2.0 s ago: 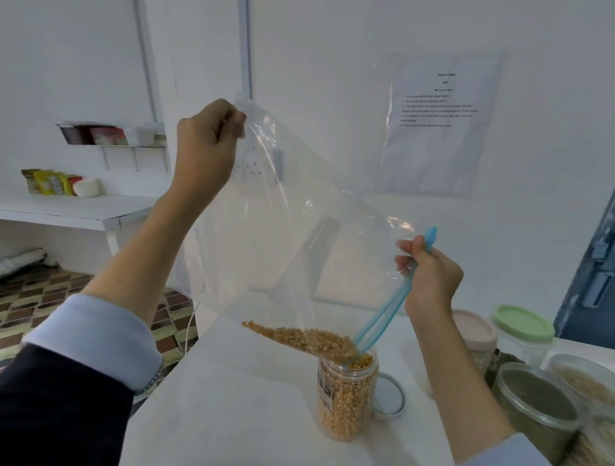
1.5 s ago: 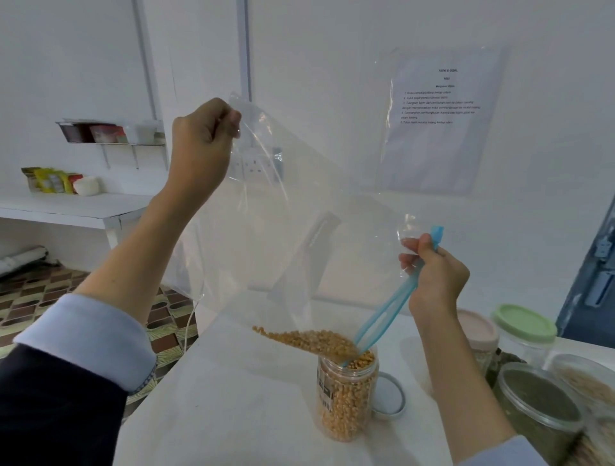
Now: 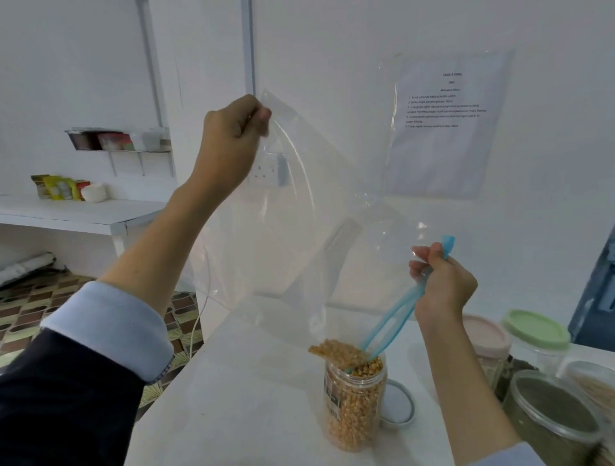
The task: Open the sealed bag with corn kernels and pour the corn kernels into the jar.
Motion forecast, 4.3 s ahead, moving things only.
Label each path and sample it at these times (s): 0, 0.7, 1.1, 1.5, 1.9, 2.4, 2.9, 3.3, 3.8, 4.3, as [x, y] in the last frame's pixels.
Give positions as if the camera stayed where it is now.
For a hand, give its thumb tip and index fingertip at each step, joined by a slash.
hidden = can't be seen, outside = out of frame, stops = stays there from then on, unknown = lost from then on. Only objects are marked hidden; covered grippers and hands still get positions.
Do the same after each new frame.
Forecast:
clear zip bag with blue seal: [312, 252] [314, 249] [326, 272] [344, 280] [346, 285] [354, 289] [360, 291] [365, 297] [382, 314] [387, 316]
left hand: [260, 111]/[265, 132] [196, 202]/[217, 211] [201, 251]/[225, 254] [262, 290]/[276, 287] [264, 263]/[266, 264] [280, 238]/[275, 253] [281, 230]/[275, 245] [296, 246]/[298, 250] [351, 353]/[337, 301] [365, 345]/[351, 305]
right hand: [431, 243]/[419, 248] [439, 257]/[427, 261] [444, 260]/[429, 262] [451, 264]/[437, 265] [452, 260]/[438, 261] [456, 265]/[443, 266] [450, 270]/[440, 271] [459, 279]/[455, 279] [454, 287]/[454, 286] [450, 281]/[450, 279]

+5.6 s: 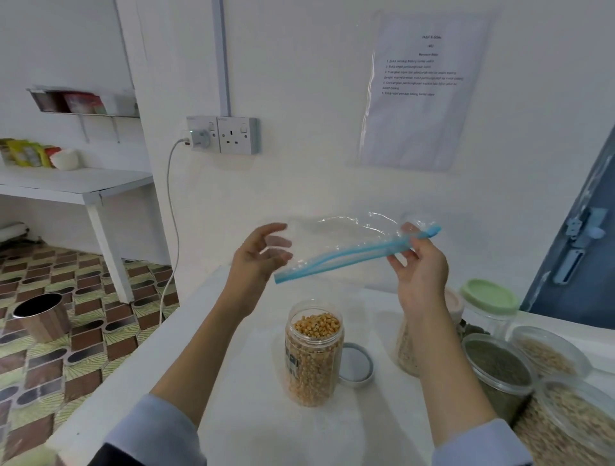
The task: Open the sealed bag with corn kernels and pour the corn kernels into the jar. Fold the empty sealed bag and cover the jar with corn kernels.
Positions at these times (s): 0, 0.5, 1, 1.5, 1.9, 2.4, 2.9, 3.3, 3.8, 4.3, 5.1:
clear zip bag with blue seal: [346, 245] [358, 220] [455, 187] [612, 245] outside outside [611, 415] [587, 457] outside [571, 462] [558, 457]
long white storage box: hidden outside outside outside outside outside outside outside [587, 347] [575, 330] [571, 354]
left hand: [282, 260]/[283, 226] [276, 203]/[284, 192] [382, 168]/[398, 176] [570, 197]/[603, 203] [608, 238]/outside outside [589, 321]/[598, 312] outside/[612, 340] outside/[590, 371] outside/[572, 364] outside
right hand: [403, 240]/[405, 224] [422, 222]/[424, 213] [574, 204]/[567, 187] outside outside outside outside outside [607, 353]/[596, 340] outside outside/[614, 354]

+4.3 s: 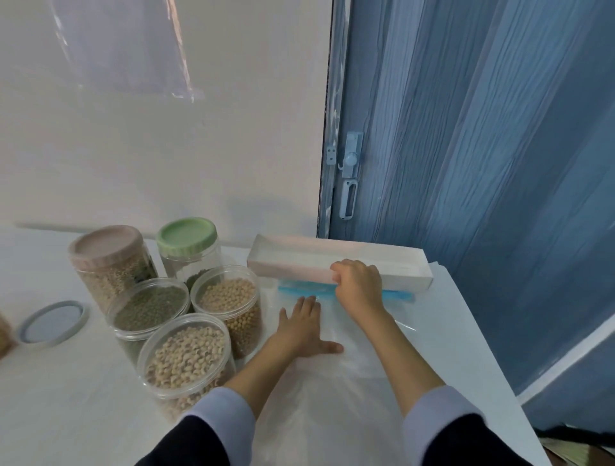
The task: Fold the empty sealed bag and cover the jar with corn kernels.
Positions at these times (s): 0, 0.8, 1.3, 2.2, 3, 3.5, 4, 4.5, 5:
clear jar of corn kernels: [4, 336] [4, 336] [4, 336] [4, 336] outside outside outside outside outside
pale blue-grey jar lid: [52, 323] [52, 323] [52, 323] [42, 331] outside outside outside outside outside
long white storage box: [338, 263] [347, 290] [361, 281] stops
left hand: [342, 343]/[315, 297] [321, 281]/[316, 274] [168, 213]/[180, 212] outside outside outside outside outside outside
right hand: [346, 273]/[338, 280] [334, 298]/[330, 284] [177, 228]/[180, 219] [10, 354]/[36, 311] outside outside outside outside outside

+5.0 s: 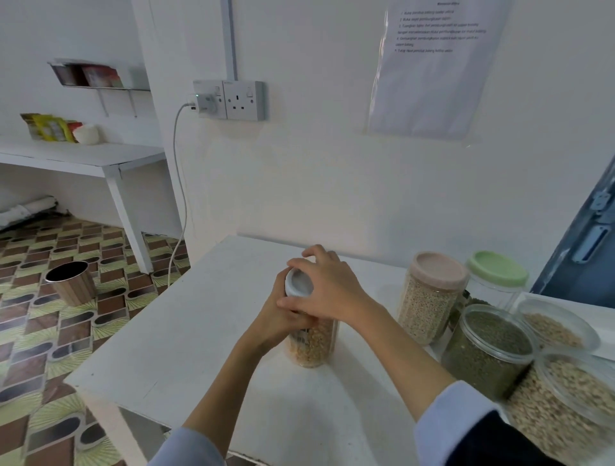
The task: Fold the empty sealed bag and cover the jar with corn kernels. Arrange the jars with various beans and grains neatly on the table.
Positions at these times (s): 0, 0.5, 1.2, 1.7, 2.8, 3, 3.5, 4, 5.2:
clear jar of corn kernels: [310, 334] [318, 343] [369, 293] [403, 261] [421, 244] stops
pale blue-grey jar lid: [302, 283] [299, 283] [370, 256] [404, 230] [421, 218] stops
pink-lidded jar of grains: [430, 298] [430, 298] [425, 304] [436, 267] [451, 252] [463, 244] stops
green-lidded clear jar: [489, 285] [489, 285] [489, 285] [489, 285] [489, 285] [489, 285] [495, 281] [498, 258] [505, 245]
clear jar of green mung beans: [488, 353] [488, 353] [488, 353] [488, 353] [488, 353] [488, 353] [488, 353] [488, 353] [505, 293]
left hand: [323, 323]/[305, 269] [332, 300]/[311, 280] [390, 287]/[354, 251] [424, 253]/[383, 228] [438, 239]/[399, 216] [420, 224]/[381, 201] [411, 214]/[383, 198] [450, 289]/[449, 265] [526, 308]/[492, 263]
right hand: [277, 295]/[286, 259] [283, 280]/[285, 262] [417, 298]/[404, 249] [437, 262]/[437, 226] [443, 243]/[459, 211] [459, 224]/[464, 204] [487, 279]/[486, 232] [487, 259]/[506, 231] [549, 309]/[559, 311]

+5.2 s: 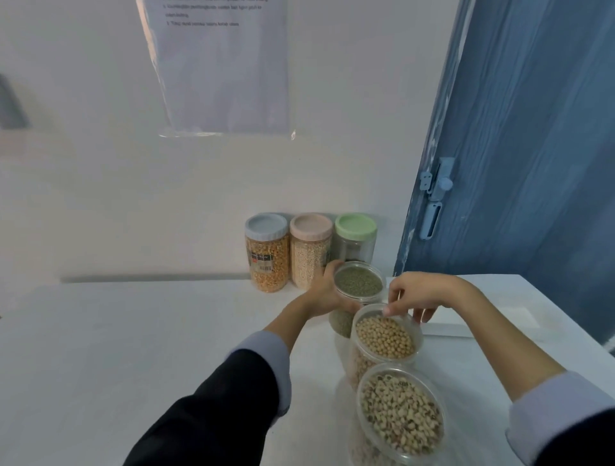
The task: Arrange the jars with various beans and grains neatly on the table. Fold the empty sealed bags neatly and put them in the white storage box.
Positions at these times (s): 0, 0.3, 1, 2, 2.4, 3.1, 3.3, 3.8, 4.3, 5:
clear zip bag with blue seal: hidden hidden [515, 418] [515, 418] [515, 418] [515, 418] [515, 418] [515, 418] [520, 414] [493, 401]
clear jar of soybeans: [382, 344] [381, 343] [277, 336] [268, 310] [259, 299] stops
clear jar of black-eyed peas: [397, 421] [397, 421] [397, 421] [314, 326] [310, 297] stops
long white storage box: [476, 315] [476, 315] [476, 315] [476, 315] [476, 315] [476, 315] [476, 315] [542, 325] [491, 294] [469, 287]
stack of clear zip bags with blue seals: hidden hidden hidden hidden hidden hidden hidden [571, 421] [571, 421] [527, 390]
left hand: [367, 312]/[342, 262] [372, 307]/[334, 258] [264, 299]/[259, 286] [285, 300]/[239, 276] [280, 315]/[239, 271] [297, 291]/[274, 280] [382, 314]/[384, 307] [419, 313]/[412, 307] [402, 295]/[401, 291] [406, 297]/[405, 278]
right hand: [382, 312]/[393, 310] [377, 314]/[391, 323] [329, 330]/[331, 330] [314, 332]/[314, 299] [313, 306]/[315, 291] [360, 285]/[359, 273] [432, 299]/[425, 287] [480, 321]/[484, 301] [506, 344]/[502, 320] [454, 333]/[458, 319]

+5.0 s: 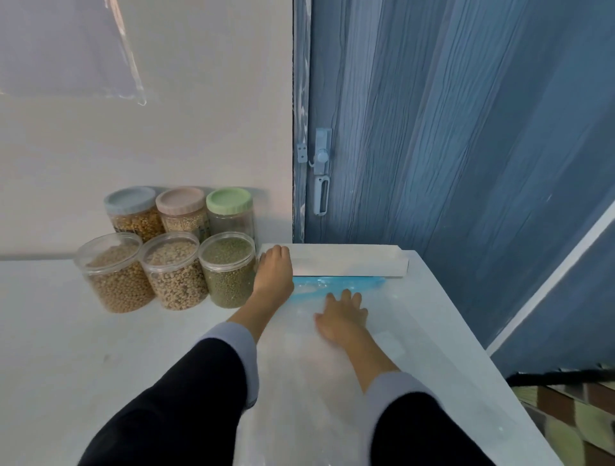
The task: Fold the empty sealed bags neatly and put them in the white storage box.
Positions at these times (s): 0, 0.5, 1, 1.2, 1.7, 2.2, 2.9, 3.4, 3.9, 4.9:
clear zip bag with blue seal: [332, 370] [338, 380] [329, 412] [298, 440] [179, 447] outside [153, 460] [161, 453] [153, 458] [155, 446]
stack of clear zip bags with blue seals: [334, 357] [339, 368] [329, 400] [296, 430] [178, 439] [146, 462] outside [154, 459] [144, 465] [149, 449]
left hand: [280, 271]/[283, 253] [278, 306]/[246, 309] [264, 339]/[245, 339] [231, 366]/[213, 362] [99, 338]/[86, 343] [91, 386]/[98, 377] outside outside outside outside
right hand: [321, 307]/[333, 293] [370, 301]/[390, 294] [371, 319]/[379, 313] [351, 349]/[363, 337] [263, 338]/[285, 330] [213, 417]/[209, 415] outside outside/[254, 455] outside outside

